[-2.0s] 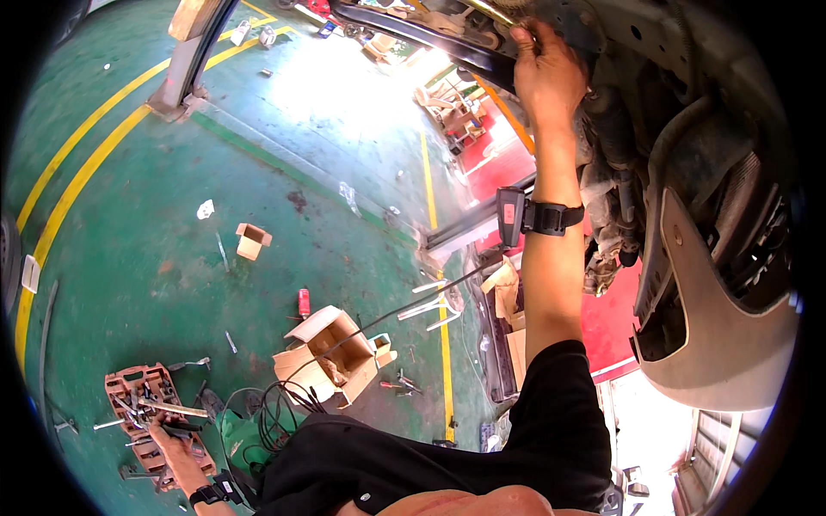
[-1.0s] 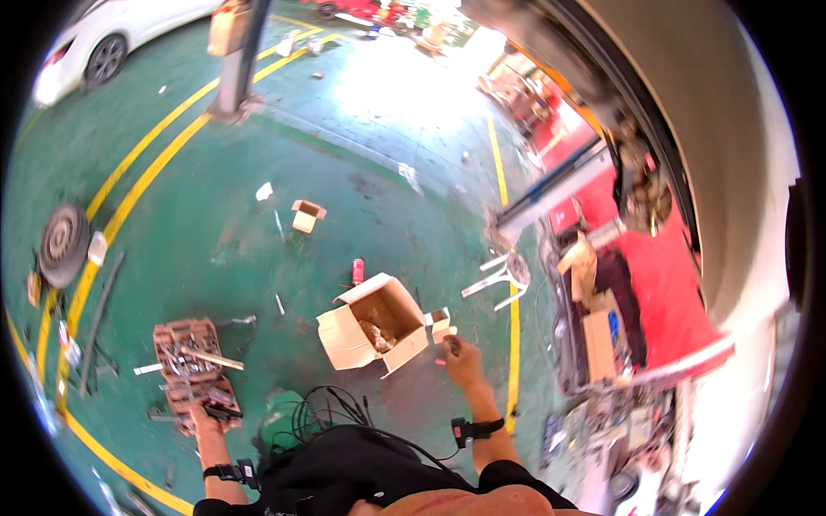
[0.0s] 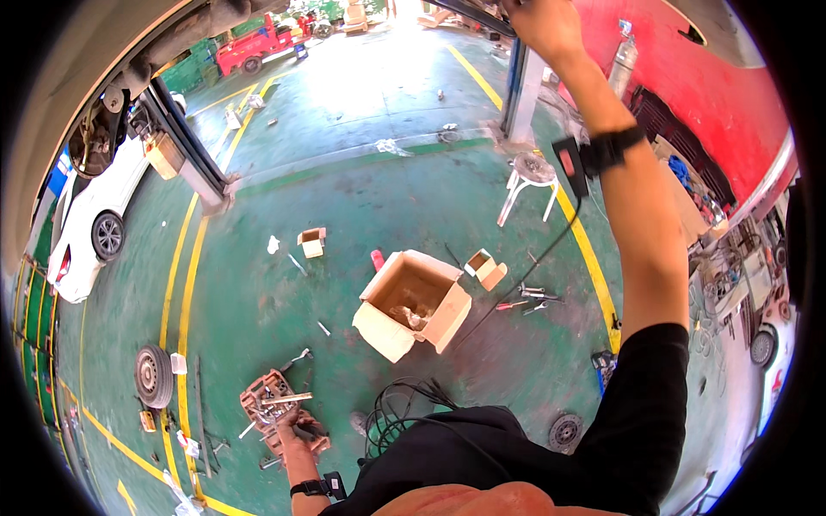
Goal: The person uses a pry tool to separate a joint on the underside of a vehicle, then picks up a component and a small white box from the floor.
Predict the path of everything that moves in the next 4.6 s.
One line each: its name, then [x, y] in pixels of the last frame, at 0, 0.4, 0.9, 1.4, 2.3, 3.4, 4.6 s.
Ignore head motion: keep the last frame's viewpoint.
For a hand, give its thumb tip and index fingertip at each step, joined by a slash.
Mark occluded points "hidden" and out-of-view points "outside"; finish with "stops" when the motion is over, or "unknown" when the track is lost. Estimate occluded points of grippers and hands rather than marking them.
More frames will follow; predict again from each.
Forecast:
dark-handled pliers: [299, 431] [321, 469] [312, 454] [301, 470] [311, 471] [358, 502] [447, 507]
left hand: [296, 415]/[295, 415] [305, 464]/[310, 465] [295, 445]/[298, 449] [287, 461]/[291, 463] [302, 462]/[307, 462] [342, 499]/[348, 496] outside/[442, 514]
right hand: outside outside outside [488, 56]/[498, 42] [579, 368]/[578, 368] [558, 296]/[556, 297] [366, 260]/[365, 259]

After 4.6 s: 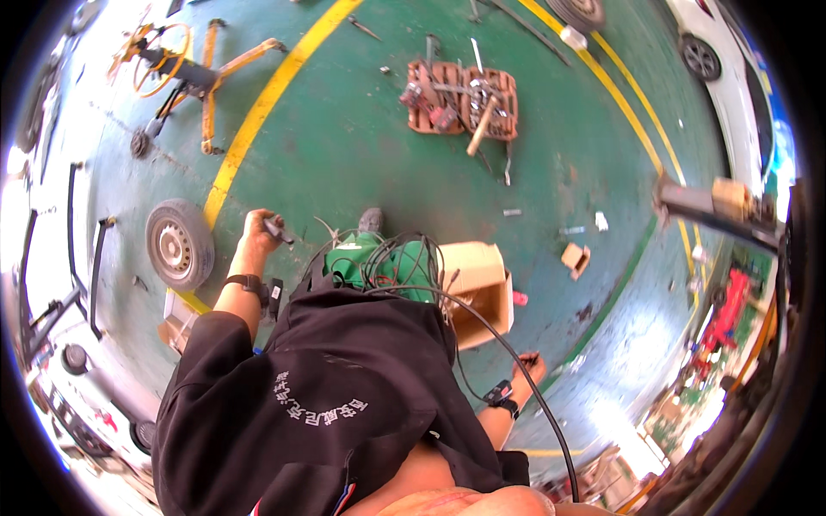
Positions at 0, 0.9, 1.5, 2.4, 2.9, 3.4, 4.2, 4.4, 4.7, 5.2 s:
dark-handled pliers: [275, 230] [313, 159] [294, 42] outside outside outside outside outside outside outside
left hand: [271, 212]/[270, 216] [301, 144]/[304, 148] [294, 29]/[296, 32] outside outside outside outside outside outside outside
right hand: [535, 356]/[536, 355] [599, 177]/[599, 175] [597, 167]/[604, 167] [589, 178]/[590, 177] [613, 118]/[613, 115] [602, 98]/[601, 95] [561, 122]/[562, 120] [547, 158]/[559, 171] [593, 157]/[593, 154] [613, 242]/[612, 239]

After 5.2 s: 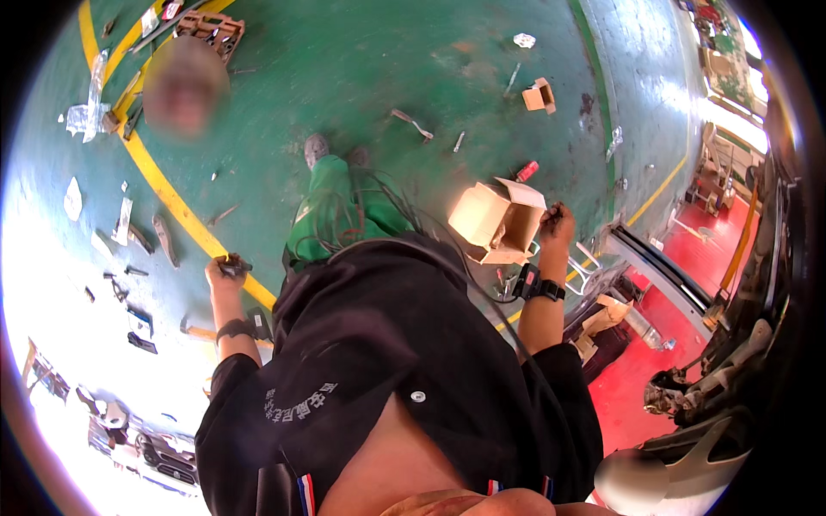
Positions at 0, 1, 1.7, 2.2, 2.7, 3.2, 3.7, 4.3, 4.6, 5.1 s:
dark-handled pliers: [232, 267] [348, 284] [357, 294] [397, 285] [320, 314] [312, 323] [269, 344] [227, 387] [206, 393] [184, 384]
left hand: [220, 255]/[225, 254] [335, 277]/[337, 275] [340, 289]/[342, 288] [381, 291]/[382, 289] [310, 319]/[311, 316] [305, 331]/[306, 328] [266, 351]/[267, 347] [224, 390]/[224, 388] [202, 396]/[202, 393] [183, 387]/[184, 385]
right hand: [560, 204]/[557, 204] [584, 131]/[583, 132] [482, 5]/[479, 4] outside [196, 11]/[194, 16] [99, 137]/[99, 139] [74, 178]/[75, 180] [69, 239]/[70, 240] [68, 243]/[69, 246] [63, 221]/[63, 223]

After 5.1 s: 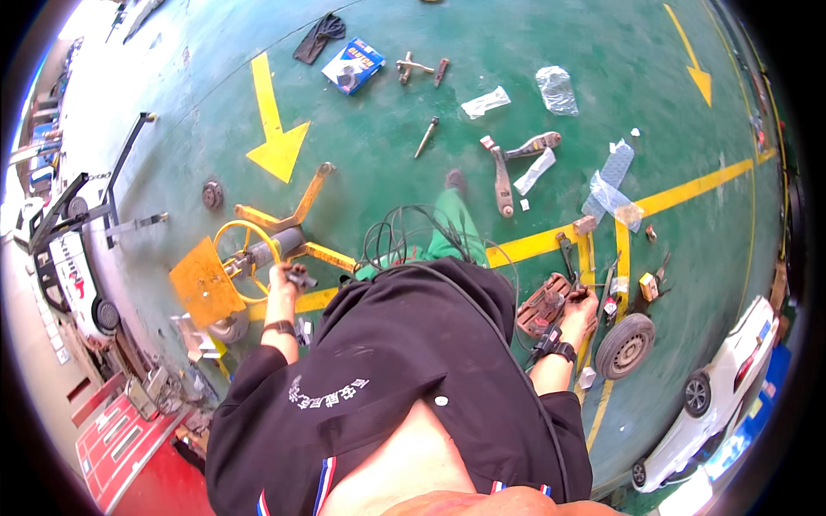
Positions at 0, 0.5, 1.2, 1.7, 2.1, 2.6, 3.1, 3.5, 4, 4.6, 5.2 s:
dark-handled pliers: [298, 277] [280, 184] [232, 61] [247, 48] [299, 11] outside outside outside outside [523, 13] [597, 38]
left hand: [289, 266]/[292, 266] [274, 164]/[278, 165] [238, 48]/[240, 51] [254, 36]/[258, 38] [308, 2]/[310, 5] outside outside outside [500, 0]/[500, 4] [536, 13]/[534, 16] [606, 44]/[601, 46]
right hand: [589, 288]/[588, 288] [602, 201]/[600, 199] [501, 208]/[500, 204] [494, 188]/[495, 185] [475, 242]/[477, 238] [474, 234]/[476, 231] [490, 222]/[494, 218] [485, 244]/[489, 239] [525, 287]/[527, 282] [537, 307]/[538, 304] [500, 288]/[500, 288]

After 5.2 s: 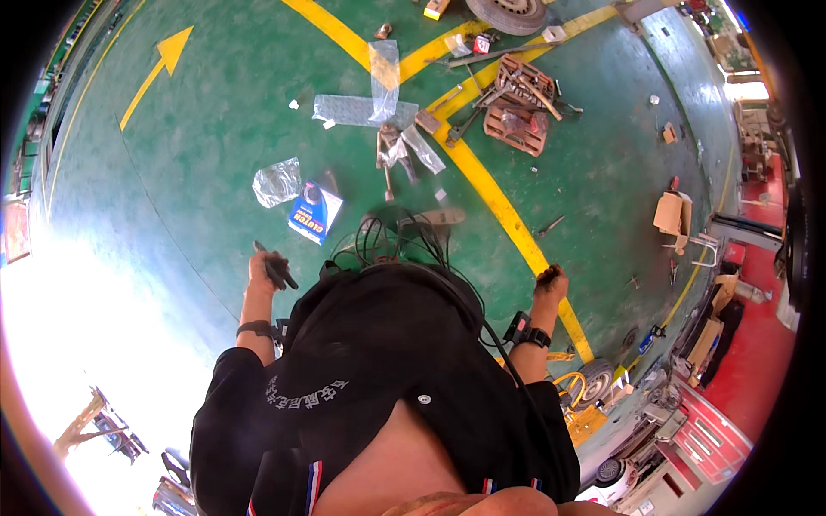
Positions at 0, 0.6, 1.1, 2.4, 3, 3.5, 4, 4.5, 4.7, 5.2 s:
dark-handled pliers: [274, 267] [267, 294] [372, 396] [371, 347] [356, 370] [285, 385] [264, 311] [232, 279] [216, 240] [197, 206]
small clear plastic parts bag: [341, 303] [341, 303] [341, 303] [343, 301] [340, 268] [428, 219] [471, 164] [481, 174] [492, 202] [465, 195]
left hand: [271, 256]/[274, 255] [260, 286]/[263, 284] [360, 392]/[361, 392] [371, 347]/[373, 339] [353, 368]/[354, 360] [278, 379]/[278, 371] [259, 304]/[263, 295] [230, 269]/[234, 265] [216, 231]/[221, 228] [197, 195]/[200, 196]
right hand: [556, 264]/[554, 261] [564, 224]/[560, 223] [488, 129]/[485, 130] [338, 300]/[335, 294] [348, 274]/[350, 265] [429, 214]/[439, 211] [480, 170]/[488, 172] [489, 186]/[494, 191] [493, 199]/[498, 206] [474, 202]/[480, 209]

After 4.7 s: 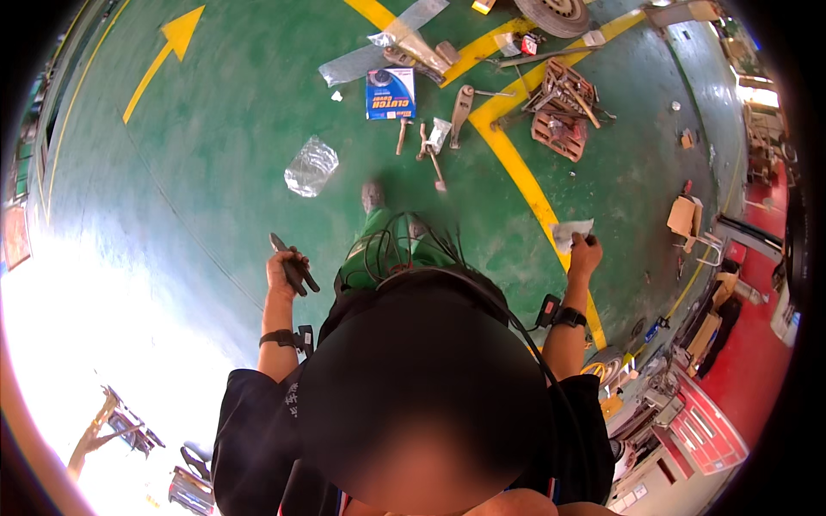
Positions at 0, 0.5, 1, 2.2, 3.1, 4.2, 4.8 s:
dark-handled pliers: [290, 264] [255, 222] [264, 187] [537, 20] [463, 35] outside outside
small clear plastic parts bag: [572, 233] [554, 224] [546, 243] [593, 5] [436, 95] outside hidden
small white and red box: [528, 45] [528, 45] [528, 45] [528, 45] [532, 43] outside outside
left hand: [290, 254]/[294, 251] [255, 208]/[257, 209] [266, 174]/[269, 175] [554, 43]/[545, 29] [470, 42]/[467, 43] outside outside
right hand: [576, 233]/[578, 238] [563, 237]/[565, 241] [556, 245]/[558, 252] [578, 36]/[582, 34] [527, 50]/[538, 60] outside outside

